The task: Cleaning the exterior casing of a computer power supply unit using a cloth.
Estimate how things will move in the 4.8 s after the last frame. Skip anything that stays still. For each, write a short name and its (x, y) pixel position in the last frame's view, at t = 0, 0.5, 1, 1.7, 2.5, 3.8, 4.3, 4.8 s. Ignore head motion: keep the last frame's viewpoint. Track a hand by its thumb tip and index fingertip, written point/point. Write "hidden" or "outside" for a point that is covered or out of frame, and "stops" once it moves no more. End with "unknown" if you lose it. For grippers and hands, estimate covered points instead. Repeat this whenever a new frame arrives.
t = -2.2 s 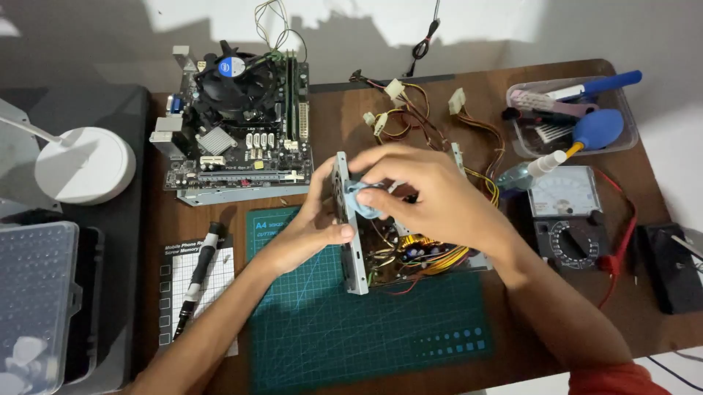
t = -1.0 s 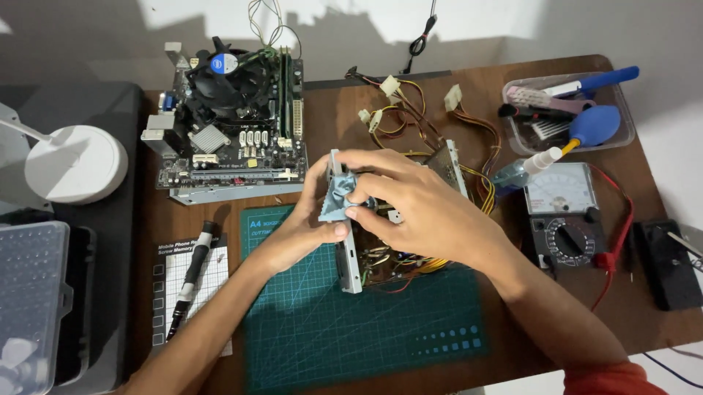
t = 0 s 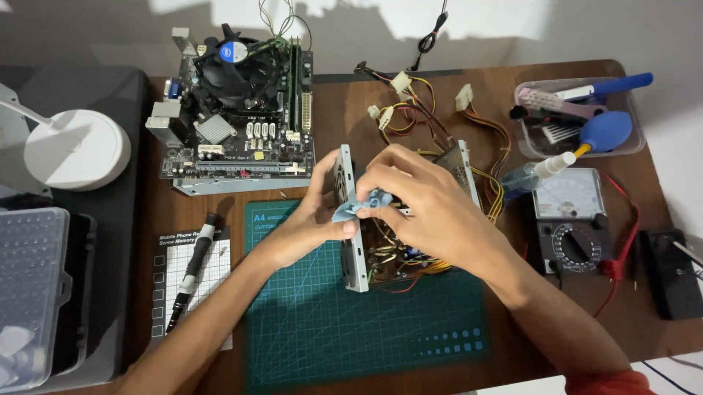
light blue cleaning cloth: (361, 205) (355, 210) (352, 212) (359, 209) (368, 181) (359, 194) (365, 179) (357, 184)
right hand: (366, 212)/(367, 200) (368, 213)/(366, 214) (367, 210)/(357, 198) (370, 218)/(358, 205) (375, 190)/(358, 189) (384, 199)/(358, 199) (376, 182)/(355, 165) (364, 187)/(353, 167)

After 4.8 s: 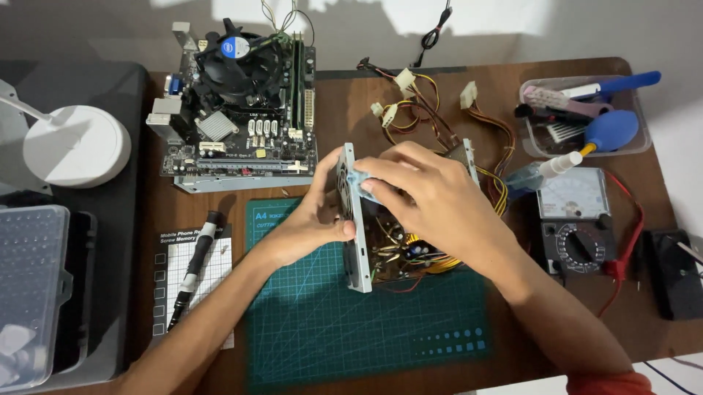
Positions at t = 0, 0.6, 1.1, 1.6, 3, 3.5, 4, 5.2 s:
light blue cleaning cloth: (361, 184) (363, 179) (363, 180) (353, 201) (371, 188) (359, 171) (370, 178) (385, 202)
right hand: (369, 188)/(357, 167) (372, 188)/(362, 158) (378, 181)/(360, 157) (377, 206)/(349, 191) (368, 181)/(349, 168) (366, 175)/(352, 172) (378, 170)/(355, 171) (377, 194)/(373, 196)

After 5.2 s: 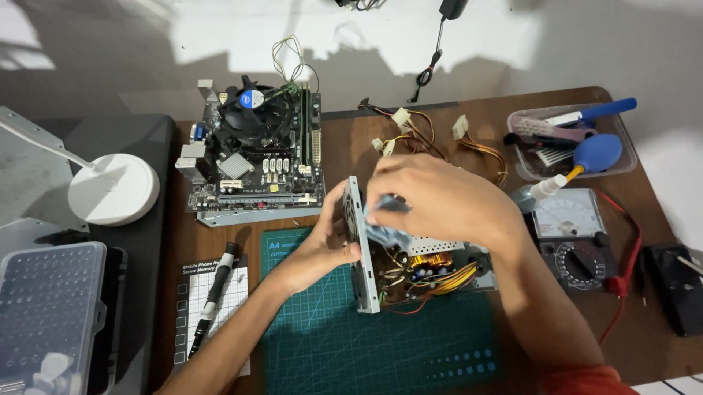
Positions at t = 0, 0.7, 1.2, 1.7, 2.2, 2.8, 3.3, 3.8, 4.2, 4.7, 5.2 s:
light blue cleaning cloth: (387, 225) (376, 286) (388, 253) (354, 218) (339, 216) (371, 231) (373, 246) (368, 231) (366, 239) (365, 235) (364, 230)
left hand: (370, 251)/(356, 171) (366, 248)/(351, 176) (359, 250)/(353, 177) (359, 247)/(361, 209) (359, 246)/(352, 188) (365, 254)/(347, 180) (380, 254)/(360, 174) (374, 253)/(356, 179) (366, 255)/(352, 178) stops
right hand: (378, 218)/(376, 220) (382, 286)/(368, 285) (380, 242)/(359, 249) (371, 211)/(364, 212) (378, 224)/(371, 235) (365, 227)/(390, 207) (366, 233)/(374, 214) (372, 215)/(372, 218) (378, 241)/(343, 210) (406, 282)/(363, 251) (393, 280)/(352, 222)

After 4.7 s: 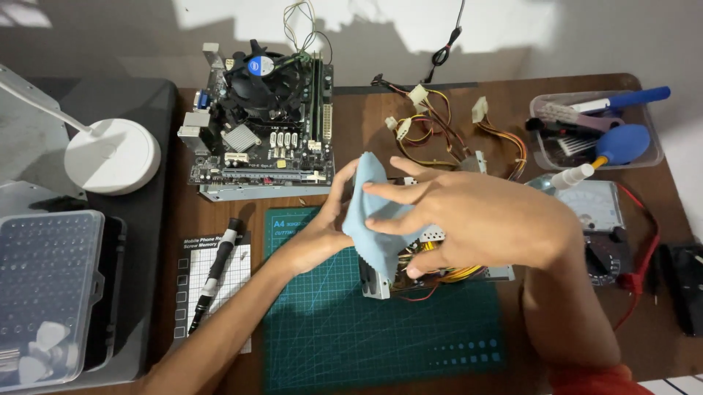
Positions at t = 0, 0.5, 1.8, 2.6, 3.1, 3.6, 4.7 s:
light blue cleaning cloth: (377, 219) (376, 214) (369, 196) (374, 242) (373, 228) (377, 227) (383, 182)
left hand: (377, 238)/(365, 159) (376, 235)/(364, 157) (374, 235)/(361, 167) (369, 224)/(364, 159) (369, 230)/(357, 157) (375, 236)/(366, 160) (396, 227)/(360, 161)
right hand: (418, 271)/(373, 236) (404, 267)/(364, 205) (366, 246)/(360, 173) (397, 262)/(384, 261) (379, 275)/(343, 147) (382, 250)/(346, 147) (395, 182)/(386, 185)

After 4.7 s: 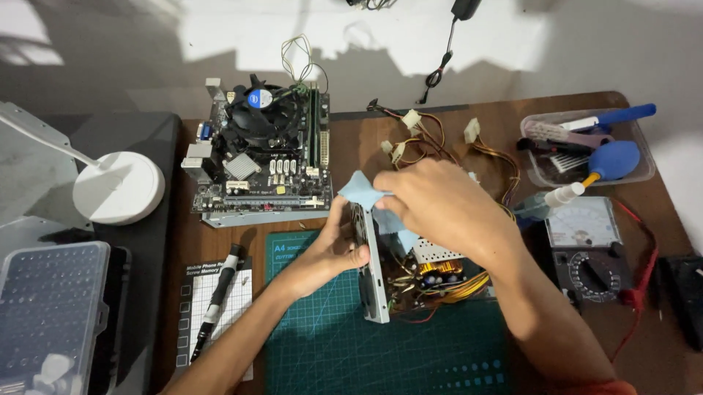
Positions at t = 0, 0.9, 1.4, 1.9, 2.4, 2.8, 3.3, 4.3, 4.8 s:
light blue cleaning cloth: (377, 205) (359, 176) (362, 195) (361, 177) (376, 172) (355, 189) (392, 197) (372, 192) (393, 242)
left hand: (389, 250)/(355, 185) (369, 248)/(363, 187) (386, 250)/(364, 179) (369, 250)/(362, 190) (366, 252)/(362, 186) (384, 253)/(367, 182) (378, 245)/(366, 175) (376, 248)/(365, 180) (382, 250)/(371, 175)
right hand: (388, 205)/(380, 207) (385, 176)/(368, 170) (403, 199)/(363, 189) (377, 177)/(358, 156) (409, 178)/(367, 144) (399, 213)/(365, 216) (386, 208)/(405, 221) (370, 206)/(368, 191) (389, 207)/(373, 211)

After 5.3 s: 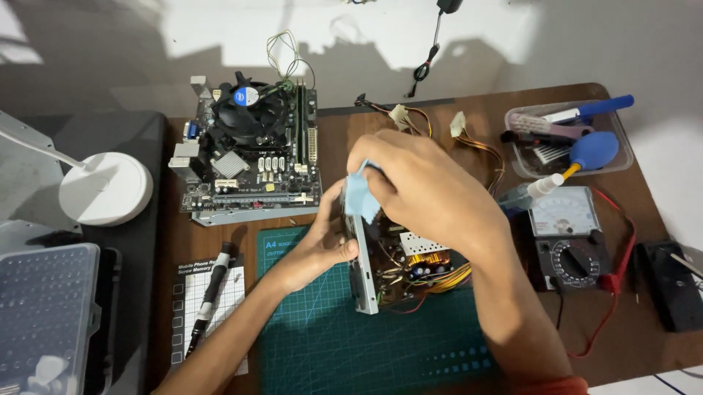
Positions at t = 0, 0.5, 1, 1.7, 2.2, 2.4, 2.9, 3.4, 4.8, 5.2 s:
light blue cleaning cloth: (361, 194) (360, 200) (371, 208) (370, 211) (364, 200) (367, 200) (365, 209) (360, 189) (364, 190) (357, 193)
left hand: (357, 244)/(354, 180) (365, 244)/(355, 175) (371, 246)/(357, 173) (362, 243)/(352, 182) (365, 243)/(353, 177) stops
right hand: (369, 170)/(361, 179) (382, 200)/(352, 182) (381, 194)/(361, 188) (376, 207)/(349, 204) (373, 212)/(354, 201) (372, 209)/(359, 203) (371, 197)/(350, 195) (366, 209)/(364, 218) (372, 213)/(365, 218) (374, 190)/(352, 190)

